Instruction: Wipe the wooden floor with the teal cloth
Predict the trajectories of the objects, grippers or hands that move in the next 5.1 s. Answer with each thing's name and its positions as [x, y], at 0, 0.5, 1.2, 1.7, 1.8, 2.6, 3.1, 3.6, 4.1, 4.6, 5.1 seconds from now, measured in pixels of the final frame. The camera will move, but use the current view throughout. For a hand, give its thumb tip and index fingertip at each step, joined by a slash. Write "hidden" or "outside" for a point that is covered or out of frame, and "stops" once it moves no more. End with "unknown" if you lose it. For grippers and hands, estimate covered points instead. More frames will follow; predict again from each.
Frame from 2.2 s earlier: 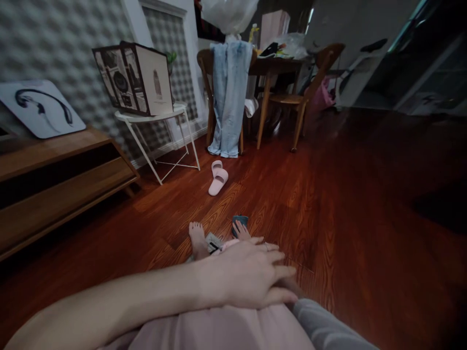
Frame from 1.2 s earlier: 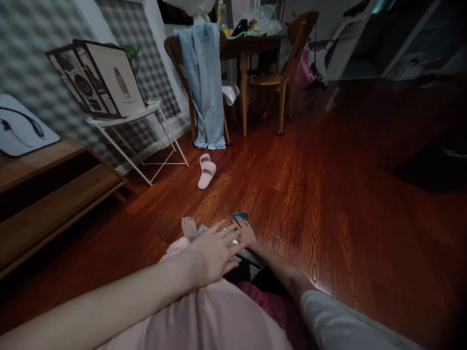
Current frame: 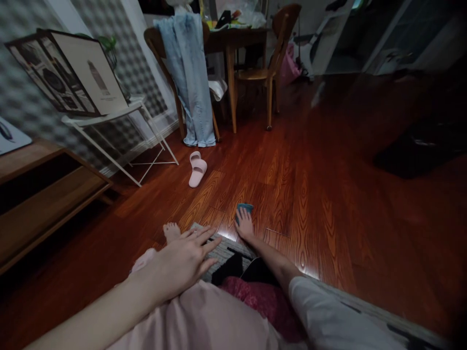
teal cloth: [244, 212] [290, 215] [232, 216] [298, 224] [291, 224] [315, 228] [254, 223] [296, 230] [262, 216] [265, 226] [277, 215]
left hand: [217, 260]/[222, 240] [214, 257]/[219, 240] [226, 259]/[234, 243] [223, 261]/[231, 242] [223, 260]/[233, 242] [220, 262]/[228, 244] [224, 259]/[230, 243] [221, 261]/[226, 243] [224, 257]/[228, 242] stops
right hand: [234, 221]/[236, 210] [281, 222]/[281, 212] [231, 229]/[225, 220] [285, 230]/[288, 220] [279, 232]/[280, 221] [303, 230]/[307, 221] [251, 236]/[246, 226] [286, 241]/[287, 227] [252, 223]/[254, 212] [265, 240]/[258, 229] [265, 219]/[270, 209]

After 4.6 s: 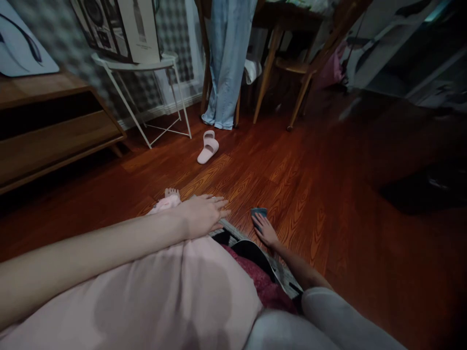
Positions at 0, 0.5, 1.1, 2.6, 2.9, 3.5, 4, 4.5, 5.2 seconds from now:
teal cloth: [259, 216] [273, 210] [276, 213] [238, 205] [259, 210] [251, 217] [219, 196] [288, 220] [230, 200]
right hand: [255, 228]/[252, 217] [261, 211]/[268, 203] [267, 221]/[268, 210] [229, 213]/[230, 203] [253, 220]/[250, 210] [247, 232]/[242, 221] [215, 211]/[212, 201] [277, 227]/[279, 216] [224, 210]/[222, 200]

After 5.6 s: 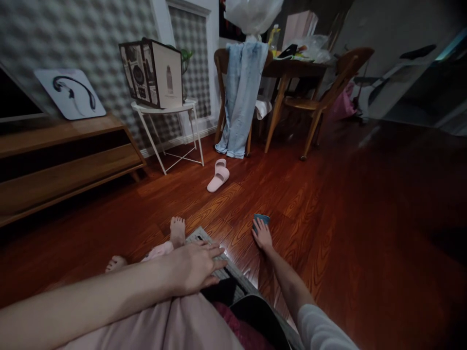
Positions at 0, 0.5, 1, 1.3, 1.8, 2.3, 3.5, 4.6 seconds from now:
teal cloth: [260, 223] [324, 272] [262, 249] [294, 243] [292, 282] [294, 253] [261, 254] [232, 206]
right hand: [252, 230]/[253, 221] [307, 270]/[316, 264] [251, 257]/[252, 244] [282, 248]/[285, 238] [283, 298]/[280, 279] [280, 252]/[287, 243] [254, 266]/[252, 251] [224, 212]/[228, 204]

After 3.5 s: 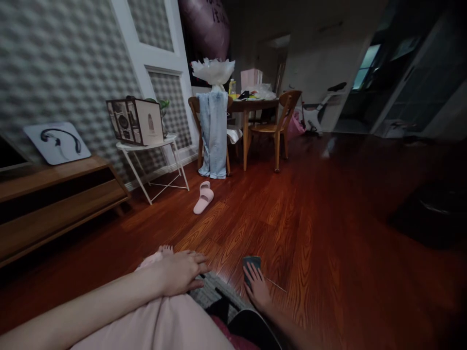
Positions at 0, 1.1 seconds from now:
teal cloth: [252, 267] [219, 224]
right hand: [247, 282]/[244, 266] [212, 231]/[215, 223]

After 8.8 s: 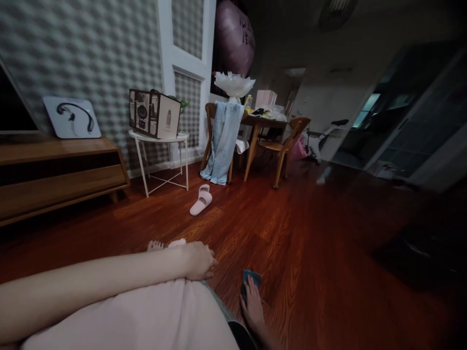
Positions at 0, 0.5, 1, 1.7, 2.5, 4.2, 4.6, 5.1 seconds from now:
teal cloth: [251, 282] [252, 288] [264, 263] [204, 234] [253, 275] [244, 270] [244, 271] [251, 259]
right hand: [241, 295]/[241, 282] [243, 300]/[244, 284] [252, 265]/[258, 257] [197, 243]/[199, 233] [243, 285]/[246, 272] [234, 282]/[238, 268] [232, 281]/[237, 268] [239, 266]/[245, 256]

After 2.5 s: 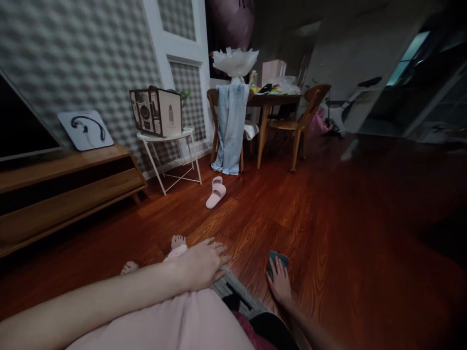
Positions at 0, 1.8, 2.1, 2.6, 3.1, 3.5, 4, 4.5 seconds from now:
teal cloth: [277, 263] [267, 259] [267, 260] [273, 248] [265, 275] [273, 266] [285, 261] [285, 275]
right hand: [267, 273]/[269, 260] [258, 271]/[260, 257] [256, 270]/[260, 257] [261, 255]/[266, 245] [262, 289]/[258, 272] [264, 279]/[265, 264] [274, 267]/[276, 256] [280, 289]/[275, 273]

